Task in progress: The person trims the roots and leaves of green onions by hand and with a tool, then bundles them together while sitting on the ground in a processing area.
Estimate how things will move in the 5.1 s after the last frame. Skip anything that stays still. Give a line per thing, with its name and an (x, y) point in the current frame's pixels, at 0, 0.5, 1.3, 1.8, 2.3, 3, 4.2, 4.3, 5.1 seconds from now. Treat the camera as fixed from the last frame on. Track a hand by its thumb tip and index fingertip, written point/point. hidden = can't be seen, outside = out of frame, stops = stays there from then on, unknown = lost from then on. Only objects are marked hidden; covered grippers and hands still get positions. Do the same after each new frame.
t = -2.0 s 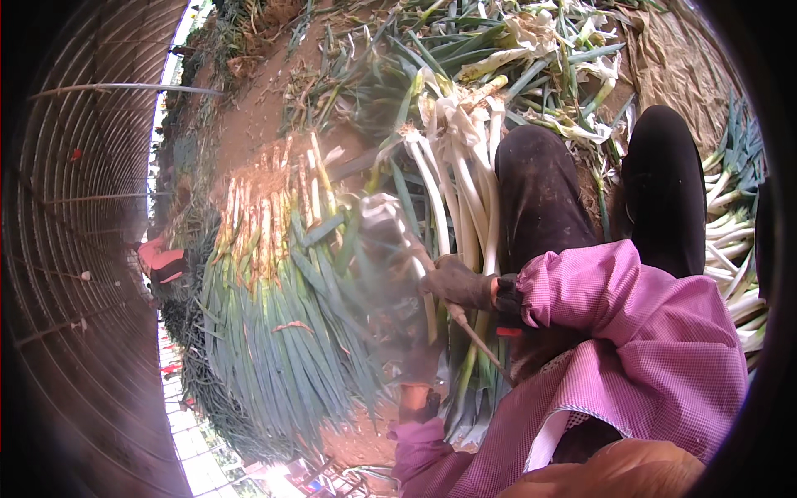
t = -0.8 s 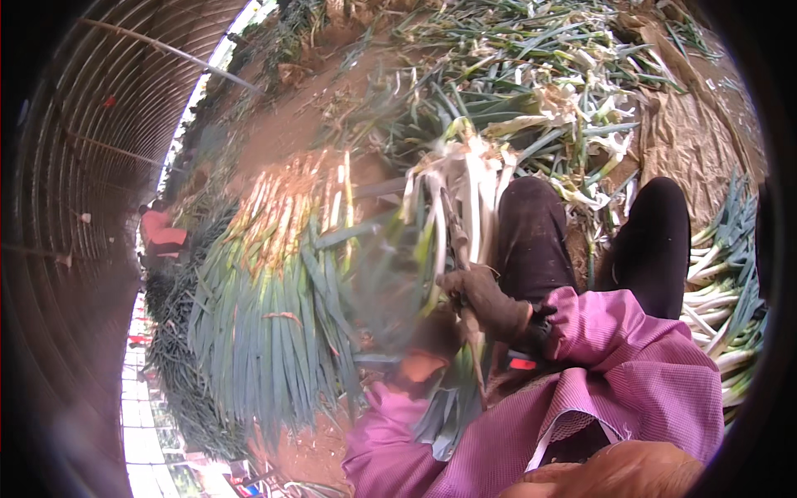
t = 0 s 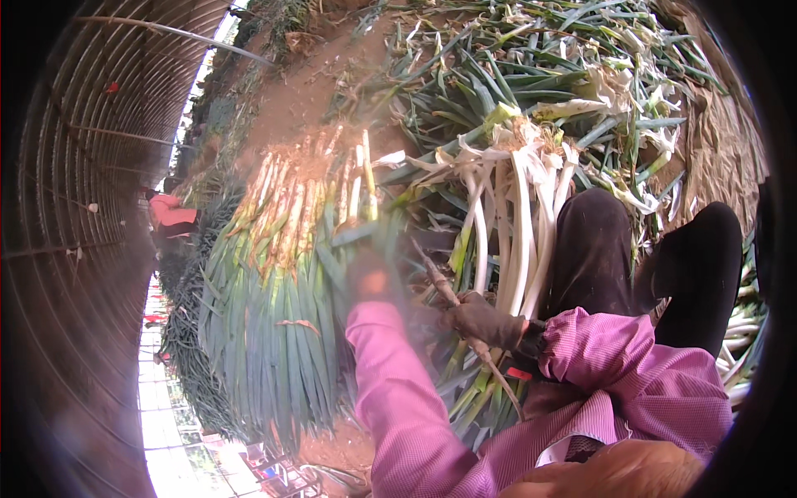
metal peeling tool with hose: (462, 316) (466, 335) (462, 345) (464, 344) (464, 338) (465, 339) (457, 310) (457, 311) (643, 287)
single green onion: (374, 219) (388, 237) (414, 268) (420, 278) (437, 281) (444, 274) (440, 280) (440, 280) (469, 295)
right hand: (443, 316)/(447, 323) (446, 333)/(450, 330) (447, 352)/(433, 344) (448, 339)/(448, 338) (442, 328)/(432, 307) (444, 342)/(450, 335) (435, 303)/(442, 300) (436, 306)/(441, 301) (625, 264)/(623, 259)

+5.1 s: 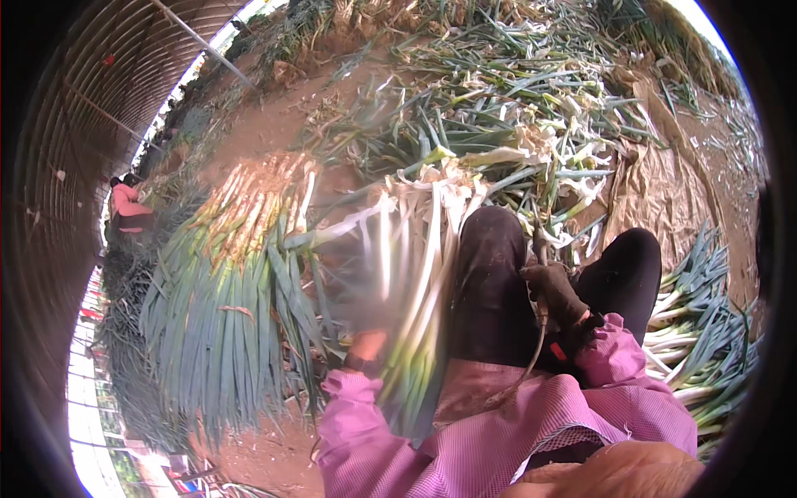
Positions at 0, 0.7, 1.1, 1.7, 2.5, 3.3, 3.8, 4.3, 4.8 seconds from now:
bunch of peeled green onions: (421, 296) (449, 291) (461, 297) (460, 270) (437, 285) (437, 285) (430, 293) stops
loose onion leaves and peel: hidden (426, 170) (426, 170) (418, 71) hidden hidden hidden hidden hidden
left hand: (394, 297)/(384, 287) (413, 312)/(405, 308) (427, 313)/(412, 304) (430, 302)/(419, 292) (450, 341)/(412, 302) (445, 343)/(424, 318) (438, 345)/(422, 319) (435, 352)/(424, 326) (443, 347)/(430, 318)
right hand: (524, 272)/(523, 271) (402, 223)/(369, 184) (429, 265)/(402, 252) (448, 52)/(453, 49) (455, 206)/(468, 194) (507, 193)/(495, 159) (546, 162)/(549, 152) (501, 211)/(488, 196) (514, 208)/(500, 192)

